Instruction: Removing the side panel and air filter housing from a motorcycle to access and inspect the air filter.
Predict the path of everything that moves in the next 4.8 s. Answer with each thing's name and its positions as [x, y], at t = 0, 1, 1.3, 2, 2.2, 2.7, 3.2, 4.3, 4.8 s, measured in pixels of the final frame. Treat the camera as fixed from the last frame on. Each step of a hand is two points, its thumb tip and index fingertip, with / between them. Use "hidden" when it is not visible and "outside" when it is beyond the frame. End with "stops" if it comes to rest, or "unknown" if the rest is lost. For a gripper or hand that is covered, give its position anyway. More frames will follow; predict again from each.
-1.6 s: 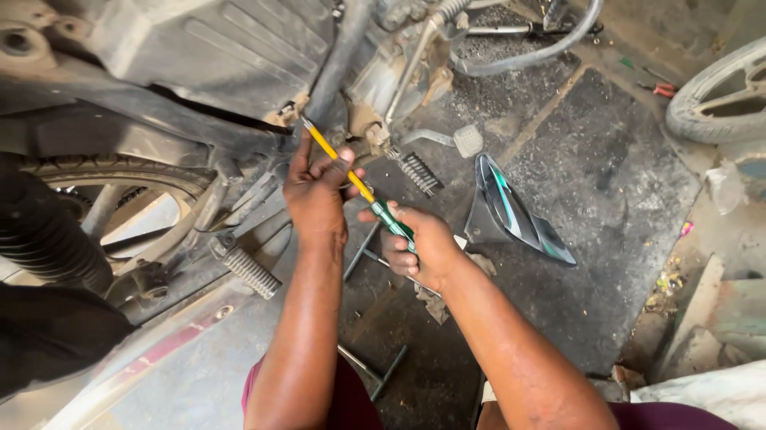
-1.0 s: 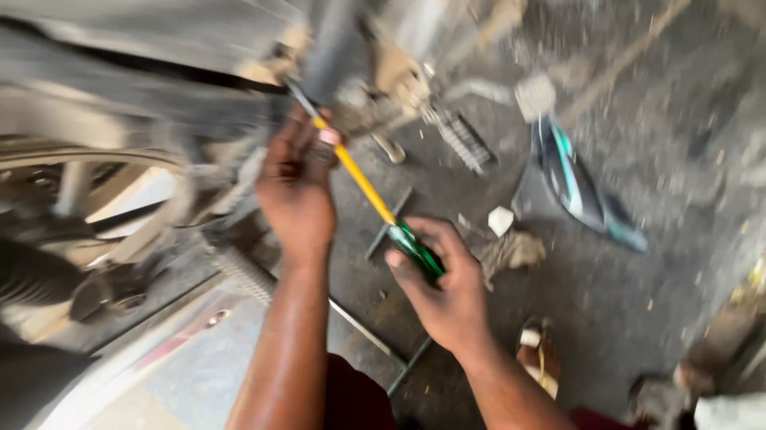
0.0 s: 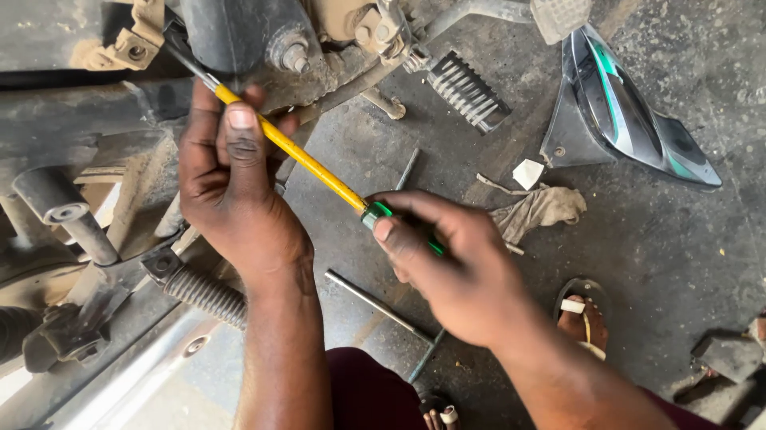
yellow screwdriver with green handle: [311, 165] [290, 180] [289, 163] [286, 175] [288, 176] [289, 172] [296, 184] [287, 187] [281, 198]
left hand: [239, 112]/[214, 77] [258, 165]/[263, 107] [275, 162]/[246, 87] [268, 157]/[247, 97] [262, 159]/[252, 103] [256, 157]/[271, 116] [260, 156]/[274, 127] [244, 140]/[237, 134] [150, 112]/[131, 68]
right hand: [378, 230]/[365, 213] [331, 254]/[348, 210] [367, 249]/[347, 180] [369, 295]/[367, 220] [366, 280]/[362, 216] [377, 281]/[365, 221] [383, 295]/[359, 251] [375, 293]/[365, 243] [365, 301]/[339, 261]

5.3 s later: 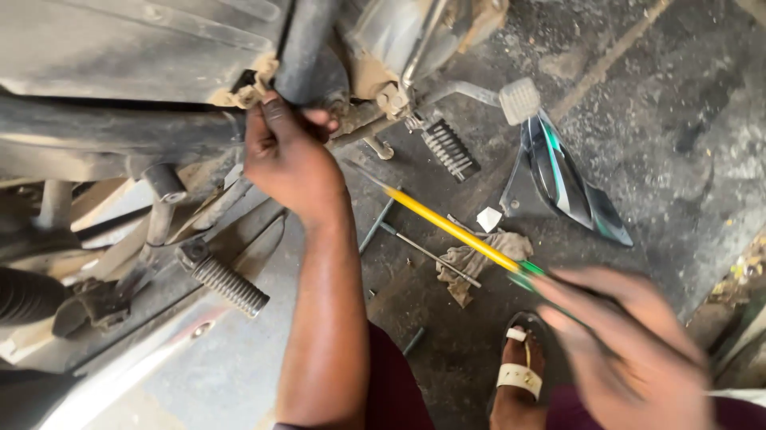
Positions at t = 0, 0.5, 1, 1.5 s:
yellow screwdriver with green handle: [467, 236] [528, 299] [524, 274] [508, 275]
left hand: [269, 100]/[296, 99] [268, 93]/[289, 92] [265, 112]/[283, 110] [266, 102]/[288, 99]
right hand: [547, 313]/[544, 277] [588, 320]/[558, 296] [562, 274]/[534, 259] [539, 278]/[515, 264]

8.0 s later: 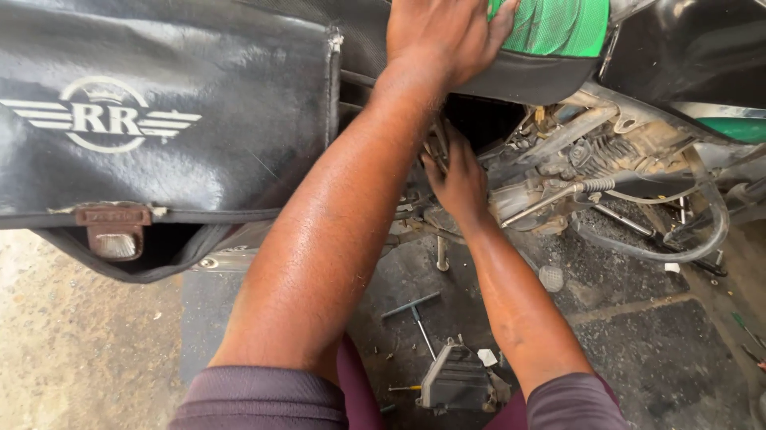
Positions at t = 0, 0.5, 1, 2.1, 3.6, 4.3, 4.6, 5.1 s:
plastic filter frame with brown foam: [437, 143] [433, 153] [481, 265] [473, 288] [470, 292] [462, 297] [457, 297] [448, 297]
right hand: [420, 157]/[448, 118] [429, 187]/[451, 139] [491, 292]/[490, 255] [492, 295]/[492, 296] [505, 295]/[501, 291] [484, 304]/[482, 297] [478, 316]/[471, 288] [475, 327]/[476, 283]

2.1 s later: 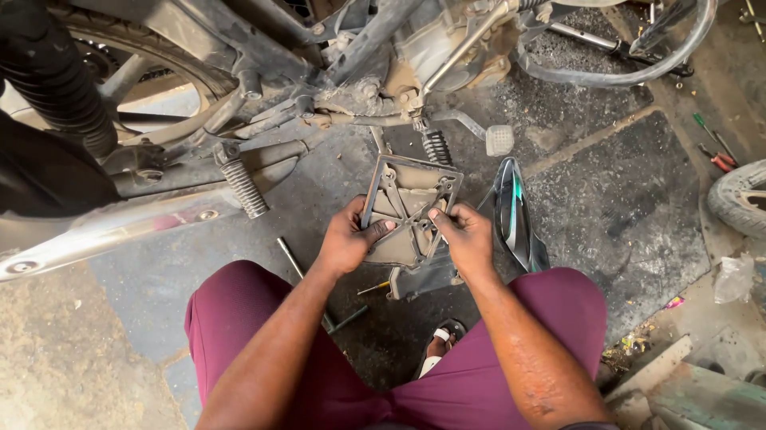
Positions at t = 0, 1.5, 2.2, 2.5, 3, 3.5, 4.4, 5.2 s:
plastic filter frame with brown foam: [409, 213] [408, 217] [400, 225] [388, 230] [375, 235] [373, 236] [380, 237] [380, 239]
left hand: [391, 224]/[387, 208] [394, 221]/[388, 216] [407, 223]/[357, 189] [393, 224]/[372, 194] [363, 228]/[396, 218] [366, 224]/[396, 217] [368, 225]/[396, 215] [376, 226]/[397, 210]
right hand: [434, 214]/[434, 214] [448, 210]/[447, 203] [427, 226]/[427, 215] [409, 251]/[406, 213] [400, 269]/[407, 209] [389, 277]/[407, 212] [409, 267]/[418, 208] [411, 270]/[407, 208]

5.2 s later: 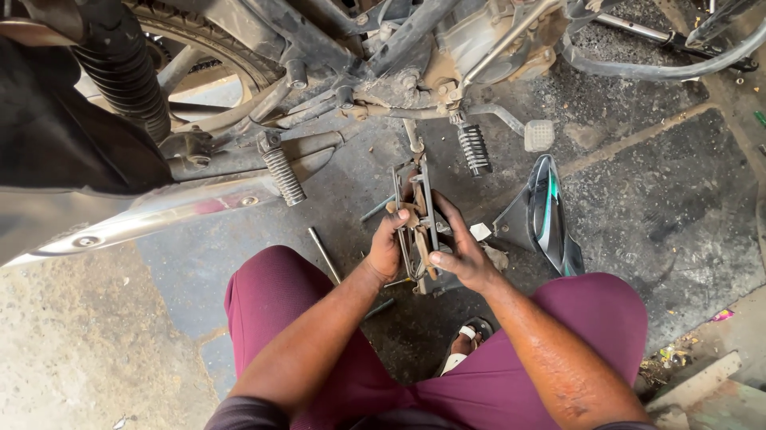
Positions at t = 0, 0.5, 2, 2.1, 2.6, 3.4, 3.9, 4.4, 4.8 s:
plastic filter frame with brown foam: [406, 225] [404, 219] [391, 203] [391, 203] [387, 206] [396, 211] [415, 205] [414, 206] [404, 214]
rectangular metal mesh filter screen: [427, 219] [425, 215] [439, 175] [439, 175] [432, 182] [444, 182] [503, 163] [499, 164] [456, 191]
left hand: [403, 211]/[423, 196] [400, 201]/[401, 184] [379, 206]/[380, 197] [379, 211]/[382, 201] [381, 208]/[382, 197] [376, 195]/[394, 182] [361, 188]/[393, 182] [355, 186]/[396, 182] [362, 186]/[399, 179]
right hand: [438, 256]/[435, 194] [423, 255]/[434, 194] [407, 258]/[423, 194] [408, 257]/[422, 195] [401, 257]/[421, 197] [458, 212]/[494, 157] [530, 182]/[549, 144] [527, 180]/[546, 144] [488, 200]/[507, 155]

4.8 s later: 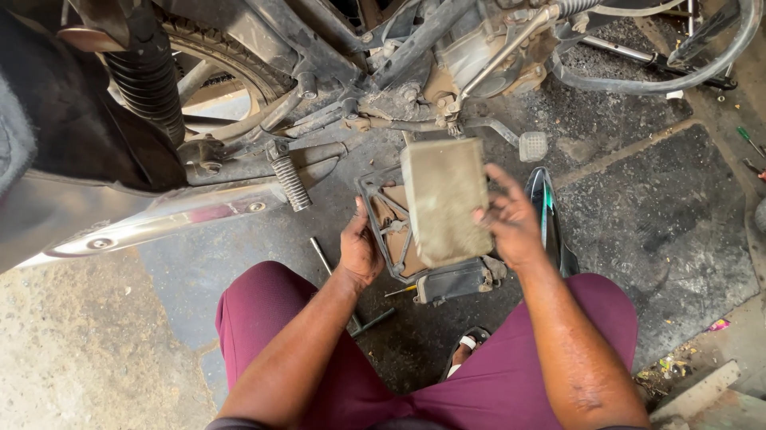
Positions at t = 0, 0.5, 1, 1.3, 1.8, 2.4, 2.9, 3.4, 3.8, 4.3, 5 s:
plastic filter frame with brown foam: [397, 225] [406, 220] [401, 221] [403, 222] [406, 223] [415, 229] [418, 236] [414, 255] [415, 255] [420, 245] [409, 229]
rectangular metal mesh filter screen: [446, 202] [414, 217] [405, 219] [407, 219] [409, 222] [417, 231] [419, 237] [421, 259] [421, 258] [420, 247] [411, 231]
left hand: [357, 198]/[393, 192] [360, 205]/[393, 198] [383, 209]/[391, 200] [394, 216]/[391, 198] [401, 224]/[396, 200] [410, 234]/[404, 207] [410, 243]/[410, 214] [418, 263]/[419, 236] [416, 261]/[417, 236] [408, 246]/[409, 222] [404, 227]/[399, 206]
right hand: [476, 210]/[494, 168] [437, 231]/[451, 192] [429, 230]/[451, 188] [433, 226]/[442, 199] [434, 224]/[439, 202] [437, 221]/[433, 211] [444, 217]/[440, 199] [454, 206]/[449, 216] [449, 211]/[442, 209] [444, 222]/[449, 188] [439, 221]/[432, 214]

